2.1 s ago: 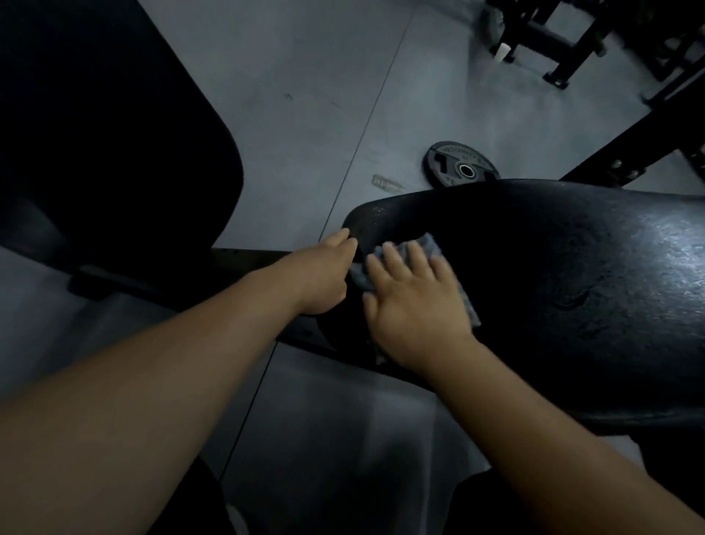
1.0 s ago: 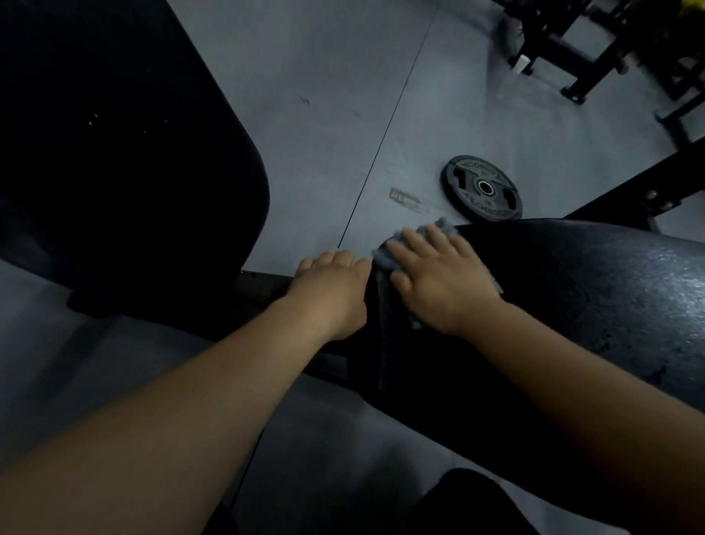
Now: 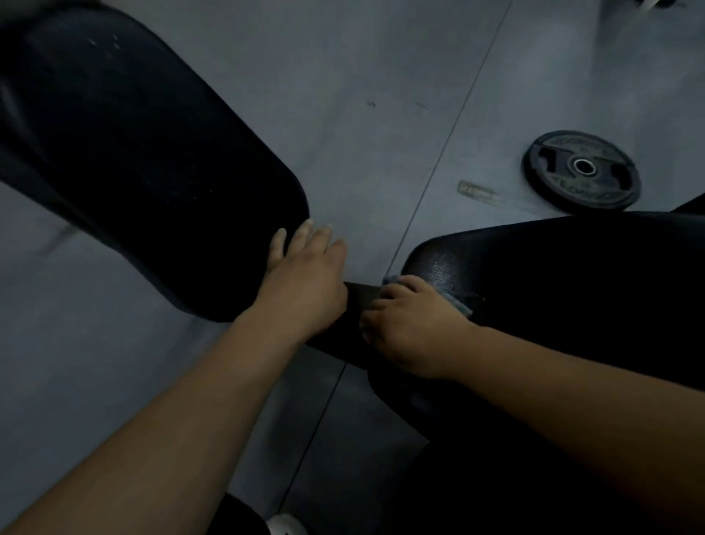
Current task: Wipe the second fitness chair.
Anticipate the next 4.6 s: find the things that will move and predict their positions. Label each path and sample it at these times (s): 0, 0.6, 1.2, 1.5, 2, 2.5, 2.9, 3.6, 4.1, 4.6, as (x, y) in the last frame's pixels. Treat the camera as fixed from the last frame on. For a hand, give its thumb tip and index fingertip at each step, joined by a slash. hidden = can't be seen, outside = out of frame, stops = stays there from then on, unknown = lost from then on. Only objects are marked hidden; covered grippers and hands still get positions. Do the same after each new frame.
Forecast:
blue-gray cleaning cloth: (419, 307) (292, 248) (251, 230) (260, 206) (239, 228) (279, 206) (259, 193) (233, 182) (185, 151) (169, 181)
left hand: (336, 273)/(342, 230) (224, 246)/(253, 196) (189, 217)/(227, 182) (196, 204)/(228, 165) (196, 196)/(218, 145) (200, 204)/(222, 156) (176, 166)/(190, 121) (172, 148)/(189, 121) (121, 104)/(152, 83) (121, 107)/(149, 90)
right hand: (365, 331)/(375, 335) (312, 225)/(287, 236) (237, 217)/(263, 190) (251, 177)/(270, 153) (226, 220)/(245, 180) (264, 184)/(288, 162) (240, 169)/(268, 143) (220, 170)/(242, 132) (141, 146)/(172, 96) (136, 200)/(152, 139)

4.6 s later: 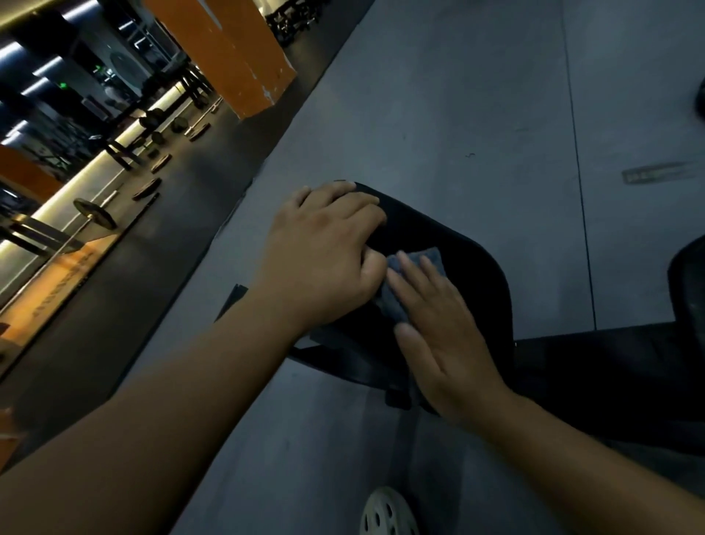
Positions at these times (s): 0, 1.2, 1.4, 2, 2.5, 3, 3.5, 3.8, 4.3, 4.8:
blue-gray cleaning cloth: (416, 291) (406, 252) (380, 252) (315, 197) (293, 211) (323, 195) (348, 222) (357, 200) (413, 258) (418, 274)
left hand: (370, 247)/(372, 227) (367, 237)/(374, 203) (348, 235)/(351, 193) (304, 255)/(288, 205) (264, 294)/(280, 211) (245, 288)/(262, 191) (281, 201)/(309, 184) (320, 191)/(335, 178) (341, 239)/(370, 236) (348, 242)/(375, 237)
right hand: (398, 318)/(392, 262) (401, 256)/(392, 210) (358, 273)/(349, 219) (304, 195)/(291, 163) (261, 272)/(271, 263) (305, 194)/(340, 173) (348, 201)/(386, 197) (360, 176)/(389, 177) (407, 237)/(439, 240) (411, 259)/(442, 258)

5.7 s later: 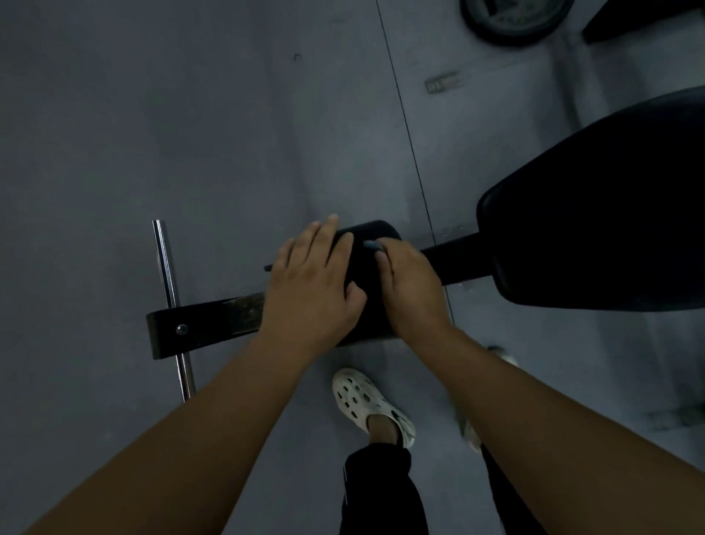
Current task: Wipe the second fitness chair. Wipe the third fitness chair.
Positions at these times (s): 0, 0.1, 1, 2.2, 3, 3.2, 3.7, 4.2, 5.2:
blue-gray cleaning cloth: (379, 252) (393, 236) hidden hidden hidden hidden hidden hidden hidden
right hand: (380, 253)/(368, 245) (382, 235)/(374, 227) unknown

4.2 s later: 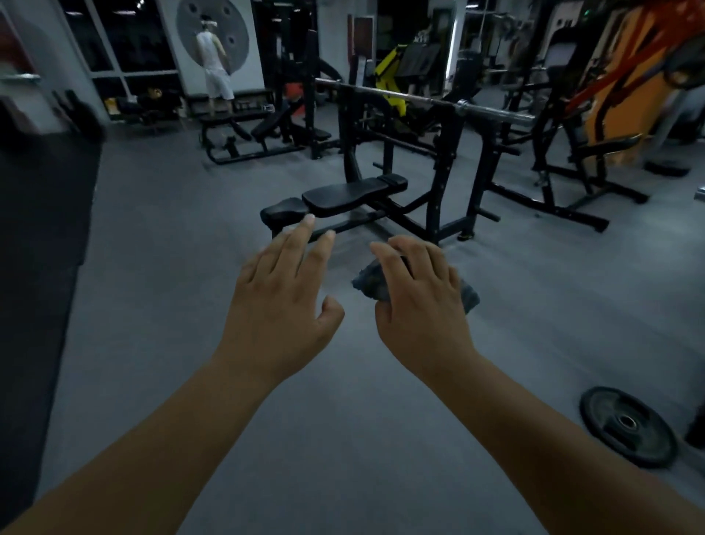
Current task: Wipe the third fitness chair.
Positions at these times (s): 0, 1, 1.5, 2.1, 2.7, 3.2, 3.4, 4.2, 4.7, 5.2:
blue-gray cleaning cloth: (412, 287) (222, 146) (213, 127) (254, 125) (271, 128) (267, 144) (266, 146) (270, 151) (269, 203) (271, 211)
left hand: (328, 300)/(323, 238) (191, 146)/(190, 129) (187, 122)/(189, 111) (238, 118)/(246, 110) (271, 120)/(281, 116) (277, 133)/(286, 135) (277, 136)/(285, 139) (284, 148)/(288, 152) (279, 200)/(283, 203) (280, 203)/(283, 210)
right hand: (386, 301)/(380, 250) (216, 151)/(213, 134) (207, 131)/(206, 117) (250, 127)/(256, 117) (271, 129)/(278, 123) (269, 144)/(275, 141) (269, 147)/(274, 145) (273, 151)/(275, 153) (276, 201)/(273, 206) (279, 207)/(281, 212)

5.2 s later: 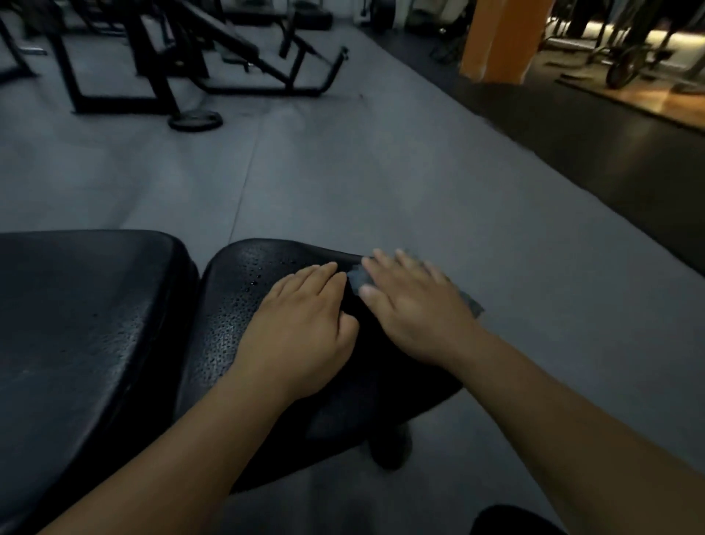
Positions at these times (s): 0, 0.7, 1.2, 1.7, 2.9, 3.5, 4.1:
blue-gray cleaning cloth: (410, 290) (393, 311) (385, 298) (348, 306) (340, 292) (361, 325) (316, 292)
left hand: (345, 311)/(343, 278) (312, 340)/(291, 287) (295, 344)/(289, 287) (275, 332)/(281, 285) (268, 334)/(269, 290) (259, 336)/(257, 295) (252, 352)/(236, 306)
right hand: (361, 287)/(361, 257) (338, 298)/(332, 264) (346, 282)/(347, 254) (297, 292)/(307, 254) (292, 282)/(297, 252) (340, 337)/(313, 292) (272, 287)/(275, 248)

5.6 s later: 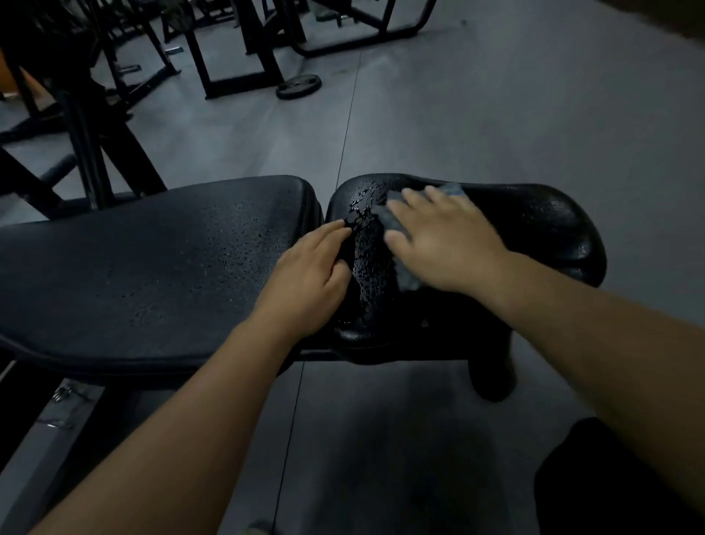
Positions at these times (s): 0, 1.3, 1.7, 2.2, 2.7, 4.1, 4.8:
blue-gray cleaning cloth: (427, 232) (362, 208) (356, 207) (382, 261) (410, 261) (367, 255) (351, 218)
left hand: (342, 258)/(351, 227) (335, 258)/(333, 250) (325, 258)/(327, 256) (308, 258)/(314, 254) (297, 272)/(311, 247) (307, 259)/(312, 254) (308, 260)/(302, 222)
right hand: (389, 226)/(393, 197) (333, 217)/(326, 197) (327, 217)/(319, 207) (355, 266)/(337, 238) (372, 265)/(372, 234) (334, 260)/(321, 239) (316, 223)/(317, 208)

